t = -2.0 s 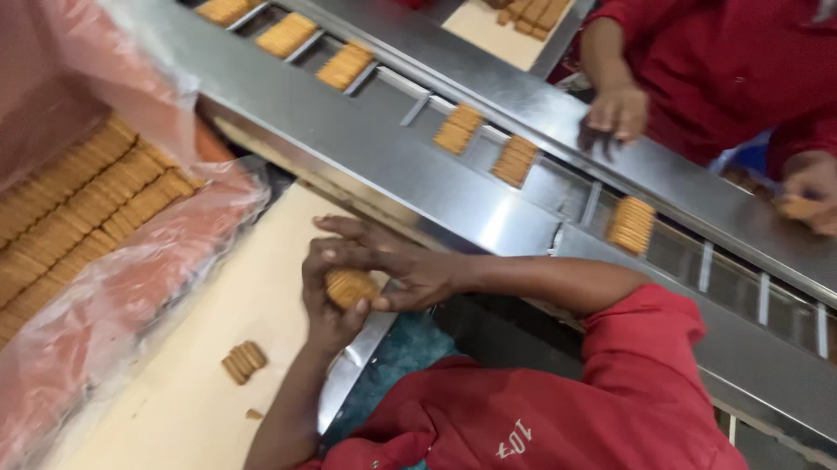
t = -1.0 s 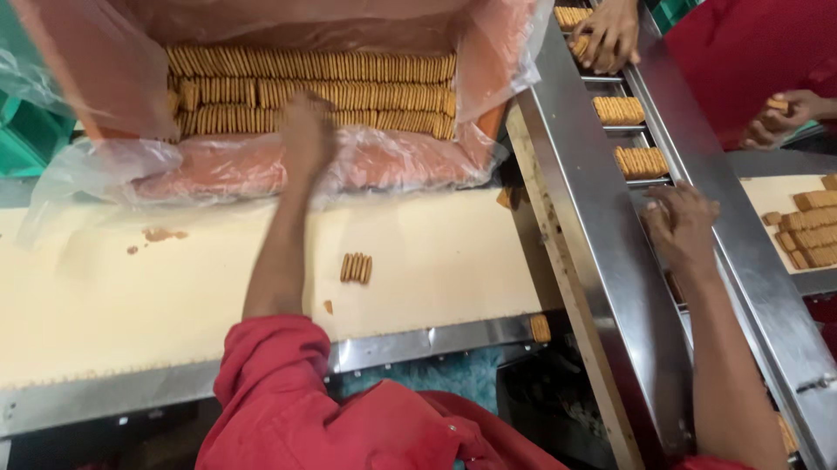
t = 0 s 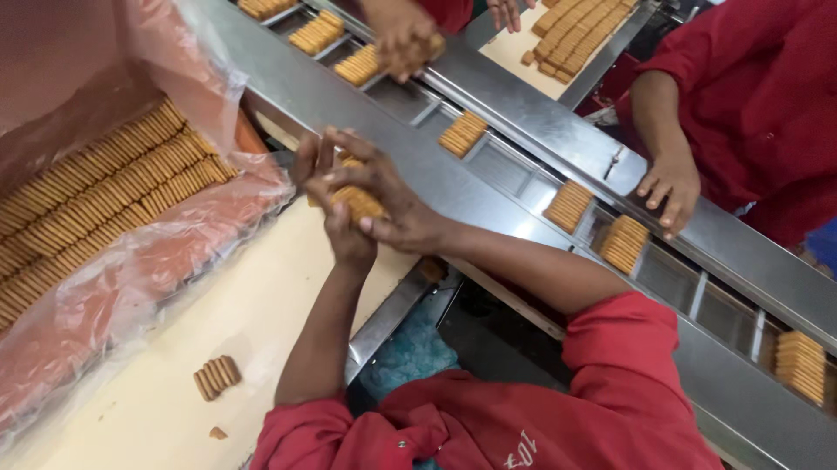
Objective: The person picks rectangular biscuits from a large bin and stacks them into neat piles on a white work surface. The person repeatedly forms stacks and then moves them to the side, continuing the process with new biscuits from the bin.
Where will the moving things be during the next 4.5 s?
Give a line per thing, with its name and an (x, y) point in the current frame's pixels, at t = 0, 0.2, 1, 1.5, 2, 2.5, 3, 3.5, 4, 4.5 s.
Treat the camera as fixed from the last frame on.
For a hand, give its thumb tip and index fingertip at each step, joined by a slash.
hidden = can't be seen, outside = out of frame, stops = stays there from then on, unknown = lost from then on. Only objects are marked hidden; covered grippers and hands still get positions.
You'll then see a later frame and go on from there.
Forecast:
stack of biscuits: (356, 198) (408, 151) hidden hidden hidden hidden hidden hidden hidden hidden
stack of biscuits: hidden hidden (71, 211) (350, 225) (392, 88) (338, 45) hidden hidden hidden hidden
stack of biscuits: hidden hidden hidden hidden hidden hidden (114, 179) (249, 200) (411, 107) hidden
left hand: (343, 203)/(314, 143) (364, 180)/(326, 126) (114, 203)/(71, 185) (337, 225)/(303, 154) (323, 206)/(319, 187) (89, 195)/(77, 179) (160, 177)/(125, 157) (257, 218)/(220, 166) (239, 166)/(227, 157) (216, 159)/(187, 139)
right hand: (356, 223)/(333, 179) (409, 172)/(400, 136) (342, 173)/(323, 161) (343, 246)/(319, 211) (385, 103)/(379, 77) (327, 49)/(328, 36) (158, 150)/(142, 144) (257, 221)/(221, 177) (405, 115)/(405, 98) (308, 223)/(301, 214)

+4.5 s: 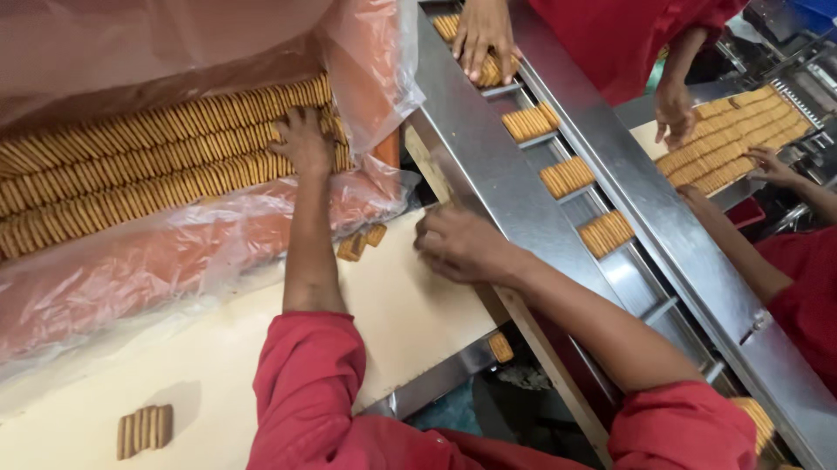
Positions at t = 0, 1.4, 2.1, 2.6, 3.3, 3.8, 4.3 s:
short stack of biscuits: (144, 430) outside hidden hidden (257, 337) (264, 346) (271, 355)
small bunch of loose biscuits: (360, 242) (360, 242) (310, 248) (316, 269) (362, 284) (350, 298) (304, 315)
left hand: (334, 141)/(316, 113) (131, 421)/(86, 409) (136, 399)/(135, 380) outside (258, 343)/(245, 327) (288, 364)/(268, 337) (283, 355)/(260, 313)
right hand: (424, 262)/(421, 251) (451, 207)/(452, 185) (299, 267)/(284, 259) (287, 287)/(283, 268) (348, 309)/(341, 295) (339, 323)/(336, 304) (303, 335)/(293, 319)

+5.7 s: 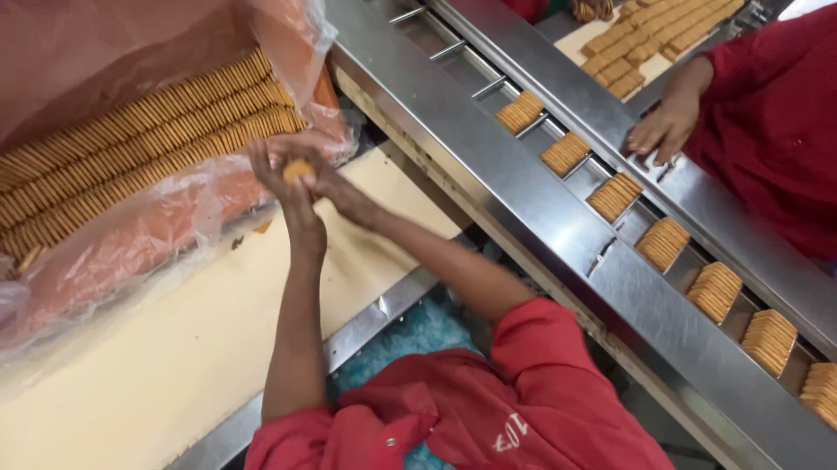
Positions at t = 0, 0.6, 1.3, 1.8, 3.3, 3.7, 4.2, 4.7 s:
short stack of biscuits: (298, 171) (405, 7) hidden hidden hidden hidden hidden hidden
small bunch of loose biscuits: (298, 171) (405, 7) hidden hidden hidden hidden hidden hidden
stack of biscuits: hidden hidden hidden (33, 240) (371, 179) (411, 212) (406, 244) (408, 233)
left hand: (297, 182)/(268, 150) (424, 215)/(415, 183) (339, 211)/(335, 207) (81, 226)/(57, 214) (370, 180)/(328, 125) (361, 192)/(342, 150) (78, 244)/(21, 231) (68, 234)/(31, 222)
right hand: (311, 182)/(291, 152) (399, 23)/outside (340, 66)/(340, 42) (342, 78)/(337, 62) (380, 190)/(344, 151) (407, 222)/(398, 198) (407, 256)/(388, 236) (411, 246)/(390, 228)

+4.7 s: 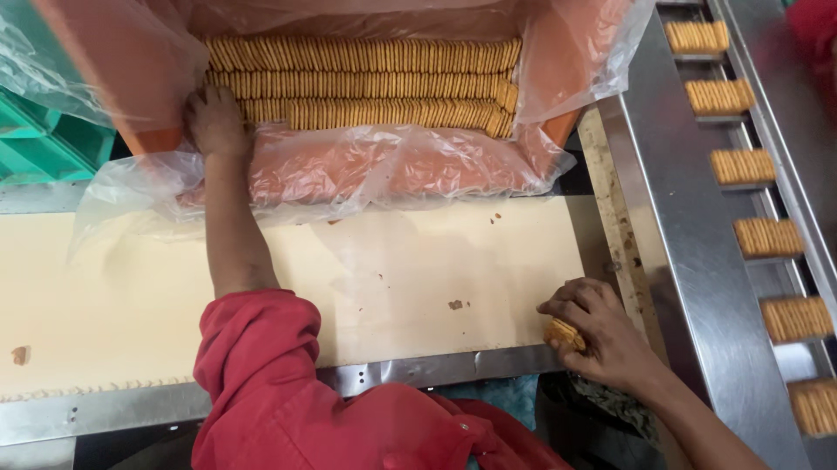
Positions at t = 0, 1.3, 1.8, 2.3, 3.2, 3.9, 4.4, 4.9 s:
stack of biscuits: (564, 333) (559, 349) (561, 323) (549, 321) (758, 264) hidden hidden hidden
handful of biscuits: hidden hidden (463, 247) (394, 271) (395, 263) (395, 263) (383, 274) (420, 276)
single rectangular biscuit: hidden hidden hidden hidden (489, 306) (489, 306) (489, 306) (424, 273)
left hand: (246, 124)/(226, 100) (297, 147)/(286, 133) (470, 257)/(461, 237) (375, 254)/(370, 240) (388, 272)/(362, 252) (364, 261)/(363, 255) (376, 272)/(369, 259) (416, 292)/(405, 281)
right hand: (560, 349)/(546, 312) (557, 368)/(548, 332) (560, 343)/(554, 309) (543, 343)/(541, 304) (740, 275)/(757, 243) (495, 231)/(479, 211) (493, 295)/(491, 278) (430, 290)/(434, 274)

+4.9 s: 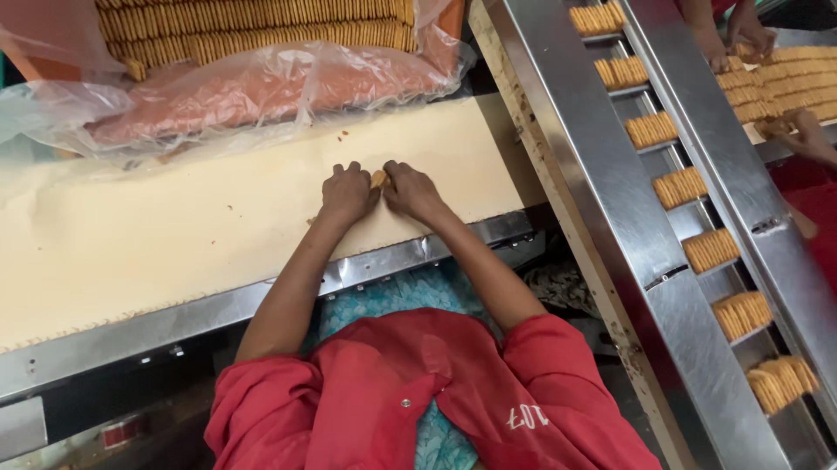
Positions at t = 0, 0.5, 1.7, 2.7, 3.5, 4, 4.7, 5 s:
handful of biscuits: (378, 179) (358, 195) (650, 157) hidden hidden hidden hidden hidden
single rectangular biscuit: (382, 180) (366, 195) hidden hidden hidden hidden hidden hidden
stack of biscuits: hidden hidden hidden (194, 35) (292, 46) (531, 83) hidden hidden
left hand: (377, 192)/(365, 184) (340, 189)/(341, 146) (311, 177)/(313, 165) (206, 42)/(200, 19) (313, 65)/(288, 30) (530, 72)/(511, 10) (300, 39)/(293, 15) (309, 44)/(298, 19)
right hand: (389, 186)/(390, 173) (355, 215)/(355, 173) (668, 120)/(665, 113) (490, 144)/(483, 130) (485, 160)/(476, 128) (526, 107)/(529, 58) (509, 44)/(506, 37) (477, 69)/(470, 55)

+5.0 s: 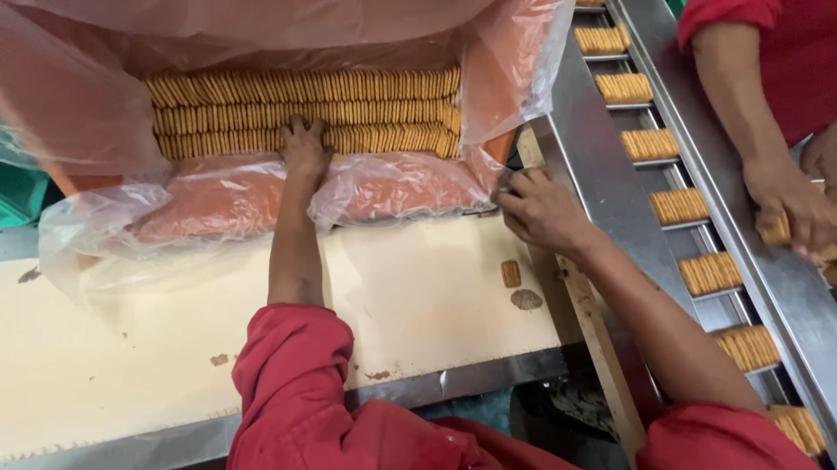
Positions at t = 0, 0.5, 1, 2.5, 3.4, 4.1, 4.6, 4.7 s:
stack of biscuits: (303, 134) (310, 136) (459, 245) hidden hidden hidden hidden hidden
stack of biscuits: hidden hidden hidden hidden (336, 132) (438, 177) (682, 315) (712, 308)
left hand: (334, 152)/(326, 129) (338, 151)/(329, 125) (456, 251)/(447, 222) (427, 233)/(404, 194) (344, 138)/(340, 124) (441, 188)/(428, 161) (694, 334)/(683, 249) (686, 346)/(693, 276)
right hand: (504, 215)/(497, 202) (503, 213)/(495, 201) (512, 293)/(507, 230) (541, 306)/(537, 291) (537, 300)/(532, 287) (550, 317)/(551, 270) (664, 330)/(678, 294) (683, 322)/(706, 290)

